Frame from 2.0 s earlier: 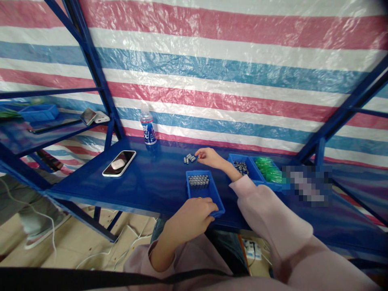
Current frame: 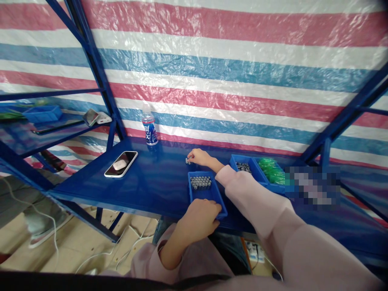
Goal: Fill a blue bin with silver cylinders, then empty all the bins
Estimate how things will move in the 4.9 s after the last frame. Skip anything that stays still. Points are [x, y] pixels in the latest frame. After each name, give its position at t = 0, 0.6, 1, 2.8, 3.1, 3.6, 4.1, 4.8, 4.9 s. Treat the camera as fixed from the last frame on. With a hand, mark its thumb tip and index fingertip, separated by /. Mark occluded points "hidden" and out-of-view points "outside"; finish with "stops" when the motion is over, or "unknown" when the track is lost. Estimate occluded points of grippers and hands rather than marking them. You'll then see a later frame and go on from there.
small silver cylinder: [187, 161] [194, 164] [197, 165] hidden hidden hidden hidden hidden hidden
small silver cylinder: hidden hidden hidden hidden [188, 160] [195, 162] [201, 185] hidden hidden
right hand: [189, 161]/[188, 161] [194, 170]/[192, 169] [198, 166]/[195, 164] unknown

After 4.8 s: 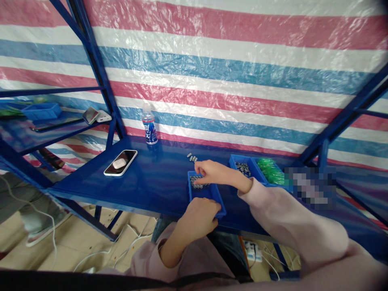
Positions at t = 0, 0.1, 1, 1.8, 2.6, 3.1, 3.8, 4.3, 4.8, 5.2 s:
blue bin of silver cylinders: [206, 192] [206, 192] [205, 192] [206, 184] stops
small silver cylinder: hidden hidden [194, 160] [206, 169] [209, 178] hidden hidden hidden hidden hidden
small silver cylinder: hidden hidden hidden [194, 159] [194, 159] [194, 159] [194, 158] [200, 151] [208, 176] hidden
left hand: [215, 218]/[216, 217] [215, 219]/[216, 218] [215, 218]/[216, 217] [219, 209]/[214, 209] [227, 209]/[213, 206] [225, 207]/[214, 204] stops
right hand: [196, 184]/[198, 175] [195, 172]/[197, 165] [185, 157]/[188, 158] [209, 170]/[203, 169] [211, 179]/[209, 179] [203, 170]/[207, 168] [196, 161]/[193, 160] [203, 153]/[198, 154] [214, 178]/[210, 180] [212, 178]/[207, 174]

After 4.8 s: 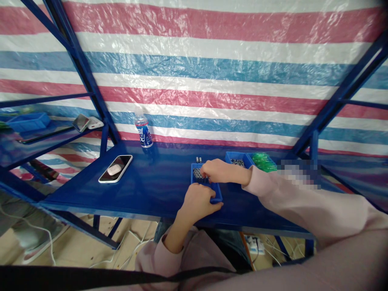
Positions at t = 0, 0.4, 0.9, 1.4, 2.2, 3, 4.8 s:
small silver cylinder: [201, 159] [201, 159] [201, 159] [199, 158] [207, 160] [204, 176] hidden
right hand: [210, 177]/[206, 179] [209, 177]/[204, 173] [199, 155]/[199, 152] [202, 163]/[197, 159] [211, 163]/[209, 164] [211, 174]/[208, 177] [201, 161]/[195, 161]

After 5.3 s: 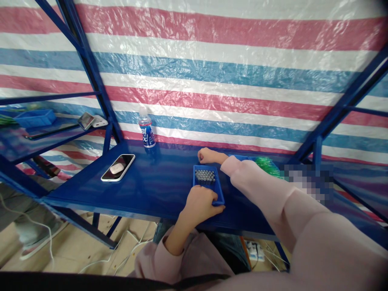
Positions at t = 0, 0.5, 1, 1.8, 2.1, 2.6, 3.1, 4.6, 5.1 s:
blue bin of silver cylinders: [208, 183] [208, 185] [207, 187] [207, 184] [209, 182] [213, 180] [216, 176] [217, 177] [221, 175]
small silver cylinder: [200, 160] [198, 177] [197, 177] hidden hidden hidden hidden hidden hidden
left hand: [224, 207]/[213, 206] [223, 207]/[214, 204] [222, 206]/[214, 204] [213, 207]/[215, 206] [219, 207]/[221, 202] [221, 202]/[223, 200] [223, 188]/[230, 191] [219, 192]/[203, 173] [219, 192]/[208, 172]
right hand: [202, 162]/[200, 162] [200, 181]/[196, 177] [198, 180]/[195, 174] [238, 200]/[234, 197] [229, 201]/[223, 195] [227, 199]/[226, 191] [231, 197]/[231, 187] [232, 196]/[234, 184] [239, 194]/[237, 187]

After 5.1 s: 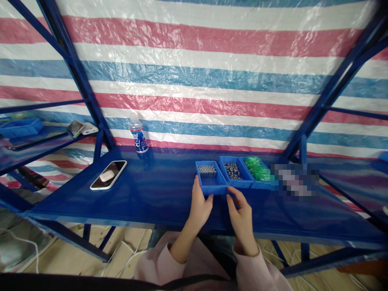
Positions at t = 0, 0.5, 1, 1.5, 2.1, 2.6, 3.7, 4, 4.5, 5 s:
blue bin of silver cylinders: [211, 177] [211, 177] [207, 174] [199, 174] [191, 177] [185, 180] [186, 177] stops
blue bin of small dark metal parts: [234, 171] [234, 171] [232, 173] [224, 176] [217, 180] [211, 179] stops
blue bin of green plastic pieces: [259, 172] [259, 172] [257, 175] [251, 177] [246, 182] [239, 178] stops
left hand: [210, 194]/[199, 174] [206, 193]/[207, 178] [200, 191]/[203, 186] [204, 193]/[210, 179] [208, 196]/[207, 188] [209, 198]/[204, 187] [211, 196]/[203, 186] [211, 196]/[203, 186] [211, 196]/[204, 186] [214, 195]/[203, 180]
right hand: [228, 195]/[227, 188] [247, 189]/[250, 178] [238, 189]/[237, 183] [232, 193]/[229, 188] [227, 197]/[222, 190] [224, 199]/[220, 185] [223, 194]/[221, 189] [223, 195]/[221, 189] [223, 196]/[221, 189] [226, 195]/[222, 189]

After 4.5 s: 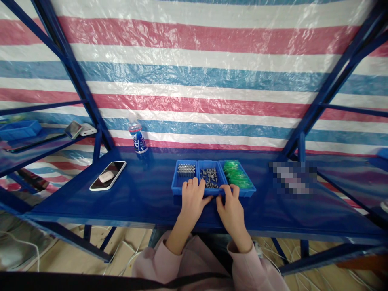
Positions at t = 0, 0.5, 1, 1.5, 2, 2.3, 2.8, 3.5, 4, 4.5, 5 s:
left hand: [210, 195]/[203, 185] [213, 194]/[202, 179] [223, 200]/[216, 207] [218, 197]/[213, 209] [221, 200]/[214, 212] [220, 199]/[214, 209] [224, 203]/[216, 209] [224, 207]/[218, 209] [223, 205]/[218, 208] [196, 186]/[195, 192] [176, 179]/[171, 183]
right hand: [222, 195]/[220, 188] [225, 194]/[221, 188] [211, 207]/[207, 206] [214, 204]/[209, 205] [212, 206]/[210, 208] [210, 209]/[212, 208] [216, 208]/[221, 207] [219, 211]/[219, 208] [219, 210]/[219, 209] [211, 199]/[220, 206] [210, 200]/[208, 197]

